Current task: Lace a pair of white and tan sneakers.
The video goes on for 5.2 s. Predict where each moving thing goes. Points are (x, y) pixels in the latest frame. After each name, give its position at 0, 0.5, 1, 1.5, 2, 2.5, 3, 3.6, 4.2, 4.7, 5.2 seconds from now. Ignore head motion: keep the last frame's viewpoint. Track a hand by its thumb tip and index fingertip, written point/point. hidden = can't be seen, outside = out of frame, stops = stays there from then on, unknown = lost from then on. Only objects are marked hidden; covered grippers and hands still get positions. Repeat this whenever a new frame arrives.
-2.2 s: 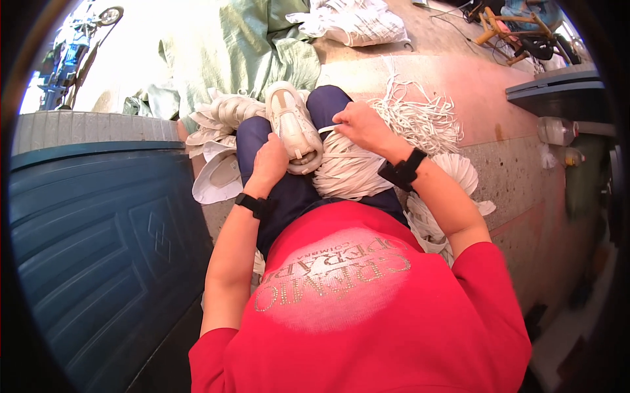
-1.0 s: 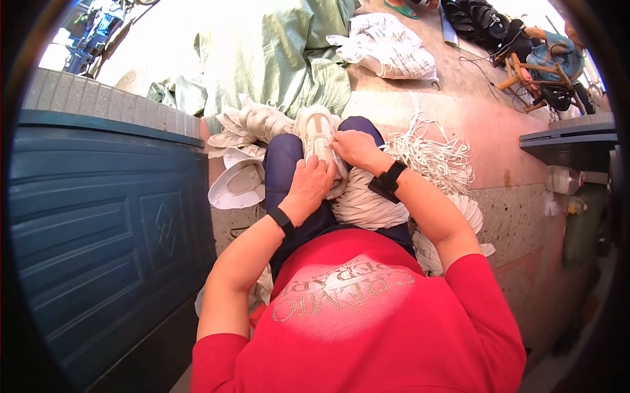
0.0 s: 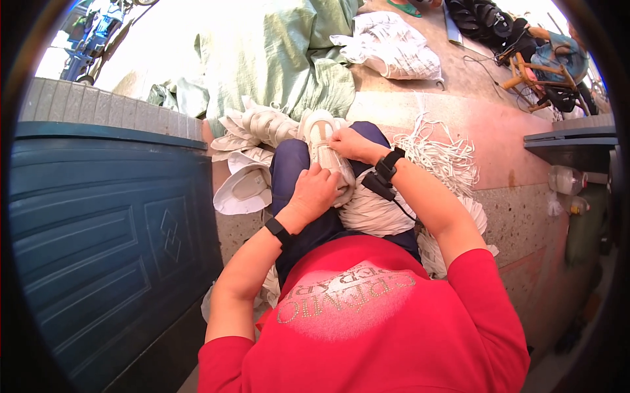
white and tan sneaker: (324, 153) (328, 162) (330, 164) (328, 162) (331, 163) (329, 161) (329, 161) (329, 161) (329, 158) (327, 160) (330, 156)
flat white shoelace: (322, 144) (323, 145) (328, 146) (323, 139) (336, 148) (338, 152) (365, 181) (336, 145) (330, 143) (322, 147) (336, 146)
left hand: (333, 187)/(335, 177) (315, 150)/(315, 148) (323, 153)/(321, 152) (324, 149)/(316, 150) (313, 152)/(312, 147) (98, 304)/(101, 306) (71, 254)/(74, 255) (330, 149)/(329, 152) (332, 147)/(332, 150) (312, 141)/(309, 132) (334, 151)/(327, 149)
right hand: (334, 147)/(333, 148) (331, 146)/(331, 143) (332, 144)/(335, 140) (325, 143)/(323, 138) (357, 153)/(357, 142) (541, 170)/(538, 166) (598, 164)/(596, 147) (348, 154)/(348, 153) (342, 149)/(342, 147) (339, 155)/(345, 146) (344, 152)/(343, 148)

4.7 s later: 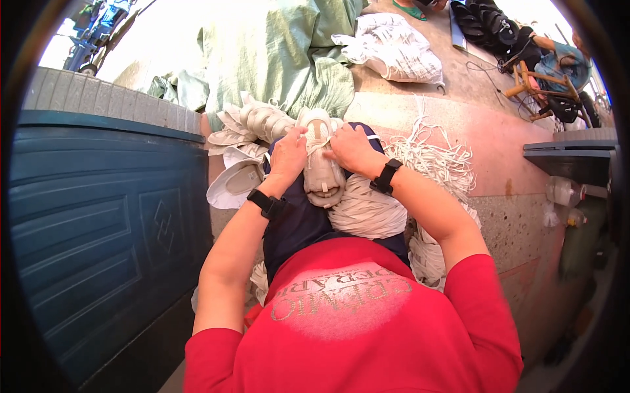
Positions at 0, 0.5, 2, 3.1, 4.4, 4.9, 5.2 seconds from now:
flat white shoelace: (317, 145) (331, 145) (307, 155) (317, 140) (328, 153) (331, 152) (327, 154)
left hand: (307, 139)/(305, 129) (329, 150)/(322, 148) (300, 159)/(298, 161) (309, 143)/(305, 142) (343, 175)/(349, 167) (329, 158)/(333, 160) (329, 164)/(328, 166)
right hand: (334, 154)/(340, 146) (339, 151)/(338, 147) (316, 153)/(318, 143) (318, 129)/(323, 132) (367, 153)/(359, 165) (341, 147)/(333, 149) (332, 157)/(326, 156)

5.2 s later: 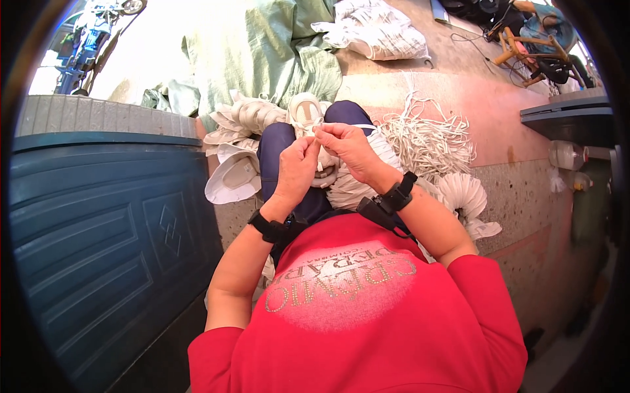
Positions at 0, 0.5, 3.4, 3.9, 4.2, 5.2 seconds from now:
flat white shoelace: (314, 133) (316, 124) (302, 127) (309, 130) stops
left hand: (317, 142)/(318, 145) (298, 125)/(303, 119) (76, 180)/(76, 188) (295, 131)/(299, 134) (296, 142)/(300, 145) (299, 136)/(295, 139)
right hand: (319, 133)/(313, 134) (326, 130)/(321, 134) (508, 83)/(503, 83) (336, 126)/(335, 124) (334, 126)/(334, 124) (327, 135)/(333, 131)

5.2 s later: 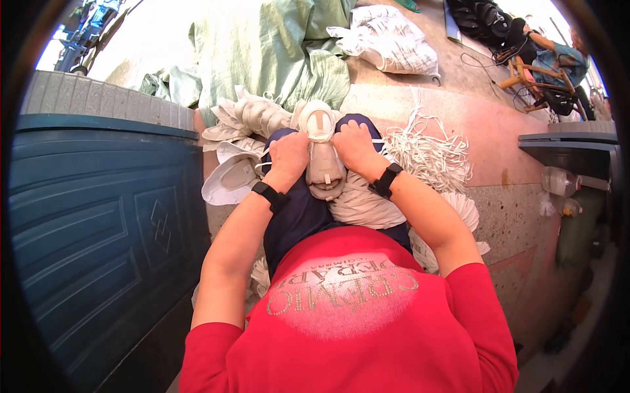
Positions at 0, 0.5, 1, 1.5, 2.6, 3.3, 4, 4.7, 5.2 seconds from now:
white and tan sneaker: (322, 150) (322, 150) (324, 152) (323, 152) (321, 147) (321, 136) (325, 148) (328, 151) (323, 149)
flat white shoelace: (320, 140) (320, 140) (327, 133) (323, 133) (340, 138) (342, 135) (319, 140) (439, 183) (339, 140)
left hand: (307, 144)/(302, 146) (308, 152)/(308, 147) (322, 137)/(319, 134) (316, 132)/(310, 133) (304, 124)/(304, 121) (302, 141)/(300, 140) (295, 136)/(298, 131) (338, 151)/(340, 140) (95, 142)/(99, 147)

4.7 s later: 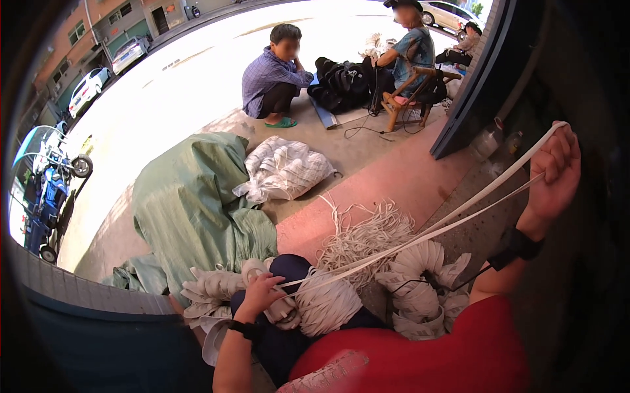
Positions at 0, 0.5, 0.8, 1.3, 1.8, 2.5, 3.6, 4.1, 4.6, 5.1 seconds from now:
flat white shoelace: (325, 278) (249, 293) (261, 295) (266, 289) (265, 288) (264, 287) (273, 268) (275, 274) (277, 285) (278, 285)
left hand: (281, 289)/(278, 280) (102, 331)/(106, 335) (136, 339)/(140, 344) (259, 299)/(259, 298) (254, 302)/(256, 304) (256, 295)/(252, 298) (268, 273)/(268, 270) (261, 279)/(261, 281) (250, 286)/(249, 287) (275, 286)/(268, 285)
right hand: (573, 134)/(570, 155) (502, 154)/(501, 150) (385, 181)/(386, 186) (287, 285)/(286, 282) (287, 281)/(284, 278) (283, 284)/(285, 281) (274, 293)/(276, 294) (269, 309)/(267, 304) unknown

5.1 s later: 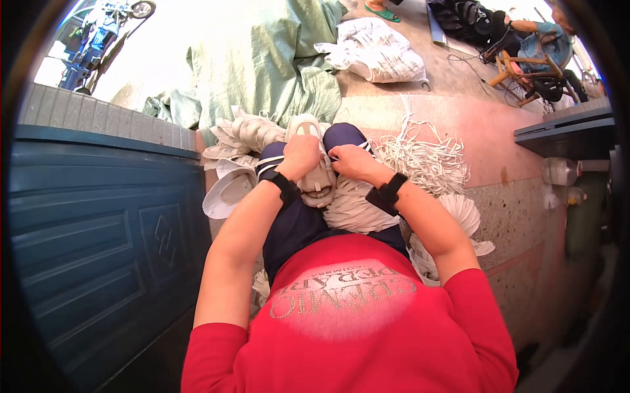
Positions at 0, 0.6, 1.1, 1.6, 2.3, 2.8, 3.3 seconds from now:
flat white shoelace: (326, 155) (324, 156) (317, 156) (310, 153) (312, 144) (303, 154) (306, 152)
left hand: (321, 154)/(314, 151) (314, 142)/(311, 140) (299, 152)/(299, 148) (292, 162)/(292, 162) (285, 163)/(284, 162) (288, 163)/(286, 163) (290, 160)/(289, 163)
right hand: (334, 164)/(332, 157) (326, 173)/(335, 171) (355, 168)/(364, 164) (334, 173)/(343, 172) (374, 96)/(427, 52) (300, 173)/(303, 173) (304, 171)/(304, 168)

